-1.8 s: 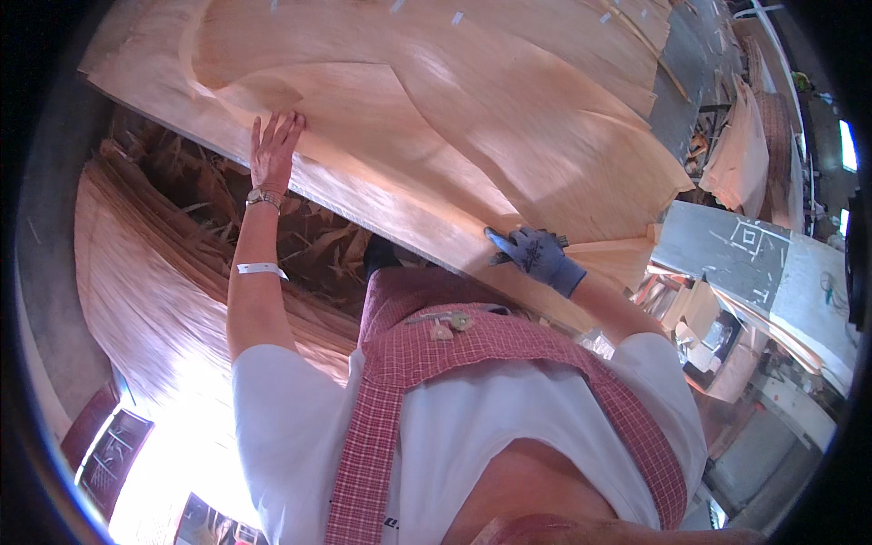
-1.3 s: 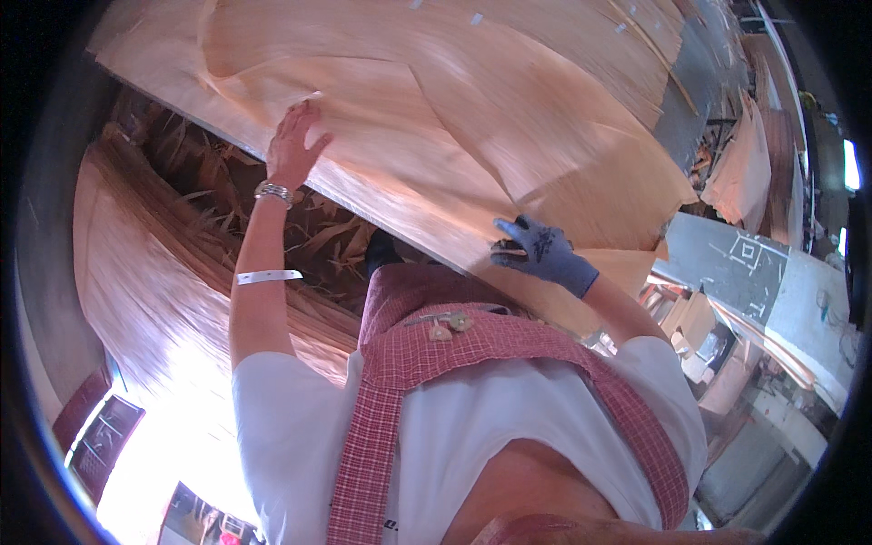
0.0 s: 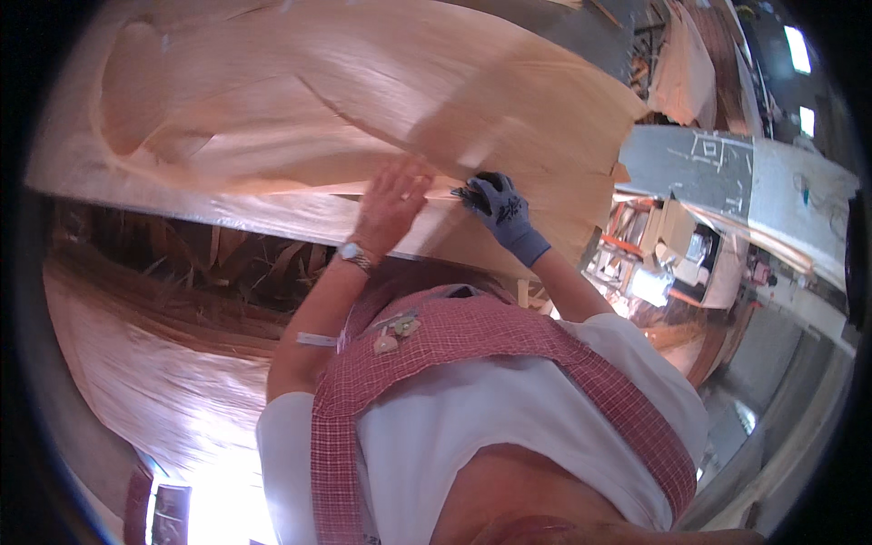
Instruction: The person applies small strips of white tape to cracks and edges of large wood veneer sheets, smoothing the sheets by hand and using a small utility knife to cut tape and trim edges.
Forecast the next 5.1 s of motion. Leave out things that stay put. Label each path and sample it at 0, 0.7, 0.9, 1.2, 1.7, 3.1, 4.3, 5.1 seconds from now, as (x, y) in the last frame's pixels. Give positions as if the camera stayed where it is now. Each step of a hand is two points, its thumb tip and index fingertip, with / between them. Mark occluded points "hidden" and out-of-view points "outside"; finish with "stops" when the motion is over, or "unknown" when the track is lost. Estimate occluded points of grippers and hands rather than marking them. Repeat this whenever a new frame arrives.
small utility knife: (467, 195) (503, 224) (517, 224) (465, 186) (498, 182) (237, 163) (480, 223) (253, 137)
long curled veneer strip: (259, 166) (301, 169) (301, 170) (271, 168) (309, 164) (209, 155) (248, 164) (214, 149)
short white tape strip: (317, 339) (331, 337) (325, 335) (311, 334) (303, 331) (262, 319) (258, 312) (274, 314)
left hand: (404, 193)/(408, 164) (427, 216)/(445, 183) (426, 215)/(438, 175) (427, 216)/(428, 168) (423, 230)/(430, 172) (221, 169)/(207, 149) (244, 159)/(209, 146) (255, 151)/(204, 130)
right hand: (472, 200)/(479, 182) (507, 238)/(513, 227) (515, 234)/(518, 221) (459, 210)/(463, 183) (490, 193)/(492, 187) (240, 166)/(247, 149) (489, 229)/(485, 219) (259, 144)/(254, 130)

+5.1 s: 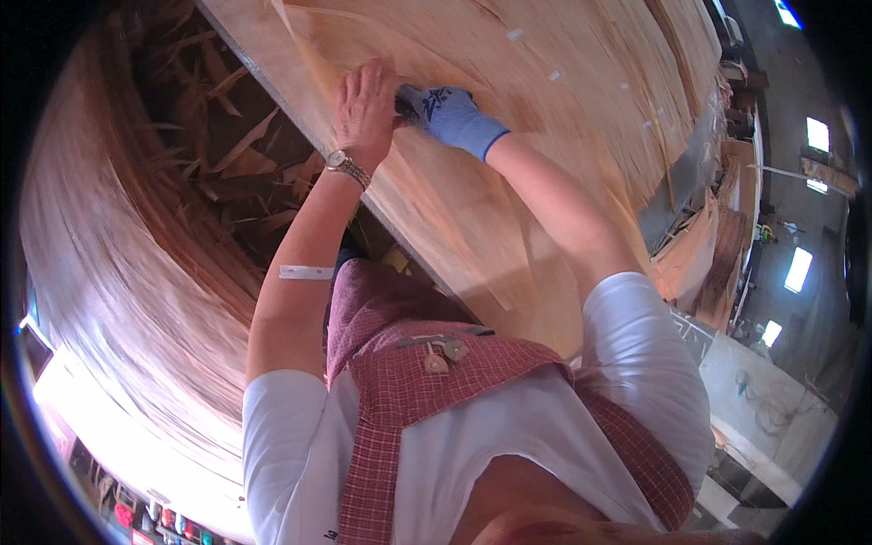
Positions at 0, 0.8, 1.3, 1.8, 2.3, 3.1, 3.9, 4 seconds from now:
small utility knife: (406, 104) (491, 173) (501, 290) (507, 322) (519, 310) (501, 250) (516, 247) (515, 247)
long curled veneer strip: (375, 82) (388, 102) (411, 114) (422, 114) (424, 116) (380, 91) (264, 120) (266, 117)
short white tape strip: (307, 272) (346, 291) (319, 286) (319, 277) (322, 273) (259, 335) (285, 296) (287, 294)
left hand: (401, 117)/(387, 58) (469, 177)/(479, 138) (455, 178)/(470, 134) (457, 176)/(474, 130) (462, 174)/(486, 124) (366, 154)/(375, 136) (386, 154)/(413, 135) (385, 153)/(413, 136)
right hand: (407, 114)/(410, 98) (494, 188)/(502, 180) (504, 309)/(511, 294) (502, 330)/(507, 324) (520, 318)/(529, 310) (490, 253)/(484, 259) (498, 257)/(490, 266) (497, 258)/(488, 266)

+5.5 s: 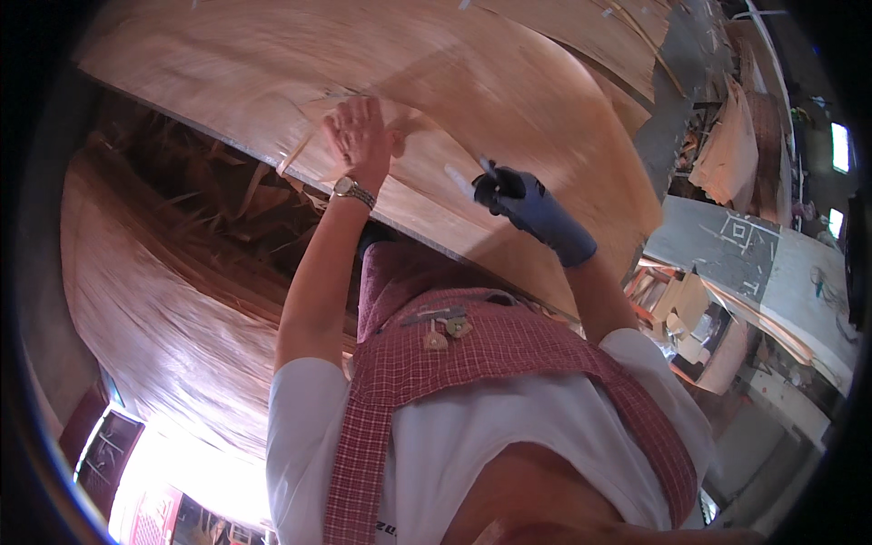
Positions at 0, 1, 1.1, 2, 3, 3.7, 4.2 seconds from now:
small utility knife: (492, 173) (501, 151) (513, 179) (412, 141) (305, 91) (258, 65) (287, 51)
short white tape strip: (461, 181) (477, 157) (485, 184) (394, 157) hidden hidden hidden
left hand: (391, 127)/(375, 107) (409, 147)/(446, 132) (411, 145)/(447, 129) (450, 249)/(457, 222) (370, 162)/(354, 140) (374, 185)/(360, 157) (312, 224)/(305, 211)
right hand: (480, 194)/(476, 196) (490, 165)/(499, 167) (494, 195)/(496, 201) (404, 156)/(402, 145) (306, 106)/(322, 84) (262, 69)/(252, 56) (286, 56)/(284, 47)

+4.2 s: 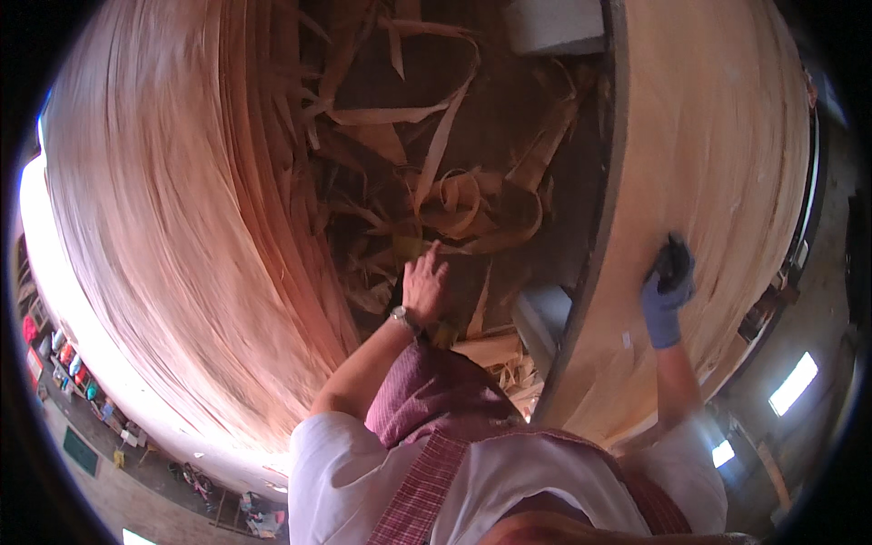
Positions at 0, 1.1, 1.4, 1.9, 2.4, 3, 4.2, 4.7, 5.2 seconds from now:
small utility knife: (672, 255) (671, 250) (517, 394) (636, 504) (641, 419) (648, 334) (616, 347) (639, 306) (613, 358)
ragged veneer scrap strip: (388, 117) (407, 271) (499, 536) (584, 528) (688, 409) (673, 358) (668, 363) (673, 362) (661, 368)
left hand: (441, 283)/(446, 262) (445, 300)/(457, 281) (447, 442)/(463, 435) (509, 388)/(552, 374) (736, 278)/(737, 263) (642, 261)/(632, 244) (626, 312)/(645, 279) (627, 317)/(664, 275) (624, 311)/(658, 269)
right hand: (667, 254)/(673, 239) (662, 252)/(669, 234) (513, 397)/(510, 387) (612, 520)/(614, 500) (630, 423)/(626, 420) (639, 345)/(635, 338) (616, 361)/(621, 347) (641, 319)/(642, 303) (609, 373)/(618, 362)

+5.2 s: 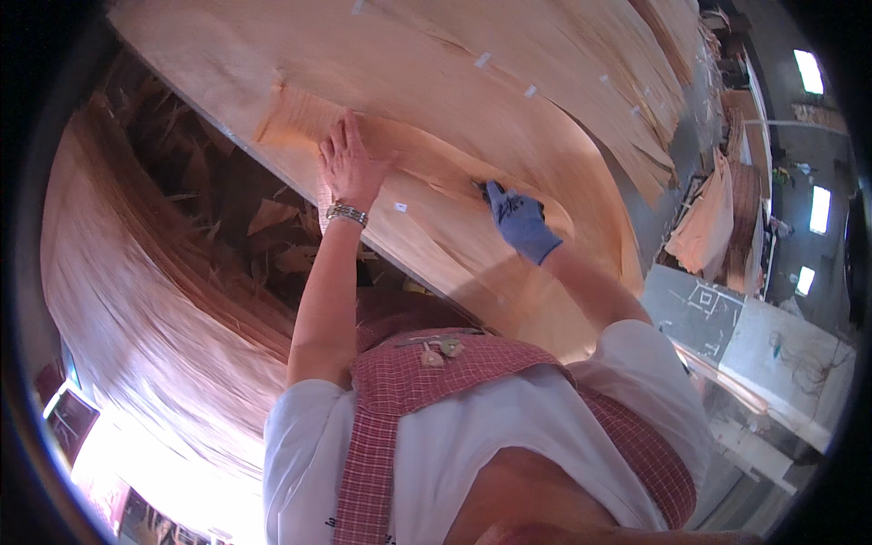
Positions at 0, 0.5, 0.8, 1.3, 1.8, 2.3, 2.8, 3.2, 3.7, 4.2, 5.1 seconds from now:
small utility knife: (485, 191) (518, 215) (451, 143) (426, 135) (506, 258) (613, 248) (630, 233) (634, 233) (649, 218) (633, 228) (646, 192)
ragged veneer scrap strip: (402, 150) (403, 151) (376, 146) (334, 324) hidden hidden hidden hidden hidden hidden hidden
left hand: (390, 153)/(348, 109) (382, 148)/(357, 99) (375, 148)/(374, 109) (324, 225)/(325, 192) (425, 164)/(418, 147) (371, 127)/(361, 112) (391, 151)/(376, 132) (584, 190)/(587, 171) (605, 212)/(592, 184) (600, 210)/(588, 182) (604, 169)/(584, 152)
right hand: (498, 205)/(497, 189) (511, 227)/(524, 220) (441, 163)/(447, 174) (416, 143)/(424, 151) (499, 266)/(495, 262) (614, 255)/(620, 244) (629, 236)/(636, 225) (634, 239)/(640, 226) (649, 225)/(648, 215) (636, 233)/(634, 218) (644, 199)/(640, 192)

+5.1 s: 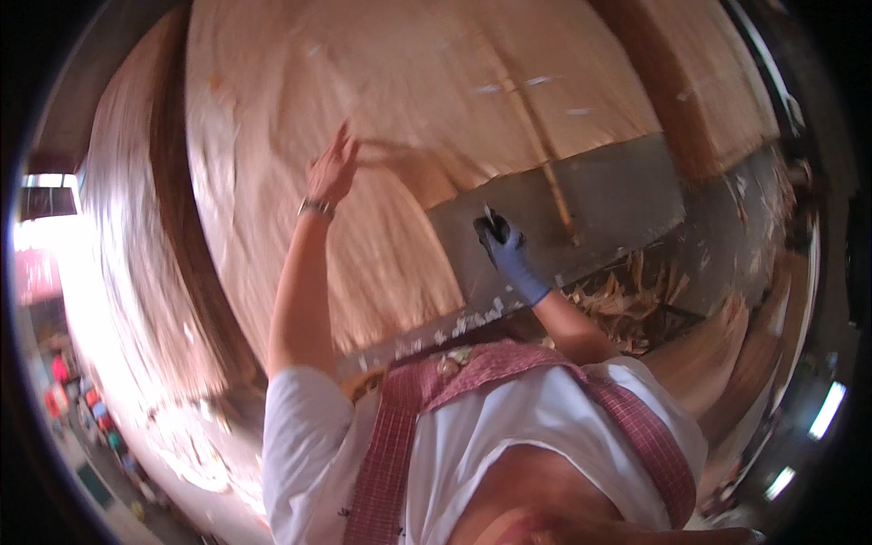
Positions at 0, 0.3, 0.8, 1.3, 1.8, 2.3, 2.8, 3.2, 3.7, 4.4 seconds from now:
small utility knife: (493, 223) (721, 97) (769, 32) (812, 98) hidden hidden hidden (840, 326) (689, 323) (581, 295)
long white tape strip: hidden (724, 26) (724, 26) (753, 5) (784, 199) (755, 273) (734, 327) (690, 355) (624, 341) (518, 284)
left hand: (355, 144)/(345, 125) (336, 143)/(319, 122) outside unknown
right hand: (481, 230)/(486, 223) (708, 79)/(708, 71) (752, 13)/(736, 4) (808, 87)/(800, 73) unknown

